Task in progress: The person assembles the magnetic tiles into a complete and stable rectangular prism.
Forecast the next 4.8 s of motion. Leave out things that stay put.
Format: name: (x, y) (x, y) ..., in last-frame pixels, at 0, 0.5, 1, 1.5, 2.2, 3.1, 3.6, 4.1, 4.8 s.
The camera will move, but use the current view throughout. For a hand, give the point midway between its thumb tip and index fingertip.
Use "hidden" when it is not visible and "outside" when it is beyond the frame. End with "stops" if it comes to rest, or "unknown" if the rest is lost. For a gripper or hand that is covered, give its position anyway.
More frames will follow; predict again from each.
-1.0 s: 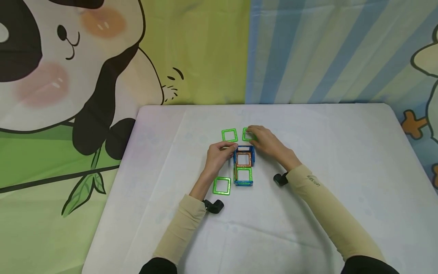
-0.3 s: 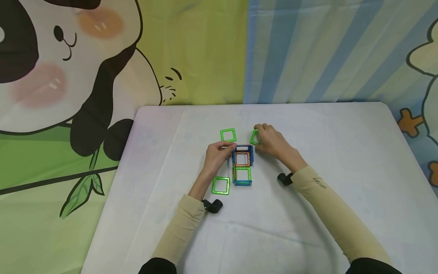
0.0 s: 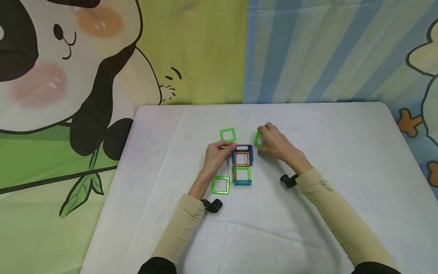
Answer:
green square magnetic tile: (258, 138) (264, 148) (262, 160) (259, 169) (252, 171) (252, 172) (256, 165) (257, 157) (255, 154)
left hand: (234, 145) (234, 145) (233, 145) (234, 145) (233, 145) (234, 144) (229, 147) (228, 156) (229, 164)
right hand: (257, 139) (262, 149) (261, 161) (258, 170) (253, 173) (250, 172) (258, 168) (262, 160) (265, 155)

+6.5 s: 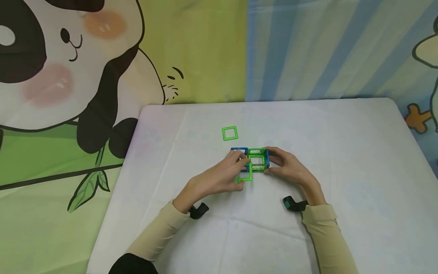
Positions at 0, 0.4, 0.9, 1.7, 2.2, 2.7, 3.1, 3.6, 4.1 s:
green square magnetic tile: (244, 171) (257, 159) stops
green square magnetic tile: (230, 133) (230, 133) (230, 133) (230, 133) (231, 133) (230, 133) (232, 136) (230, 139) (237, 152)
left hand: (245, 173) (260, 160) (264, 160) (256, 150) (233, 131) (229, 132) (230, 136) (231, 140) (237, 154)

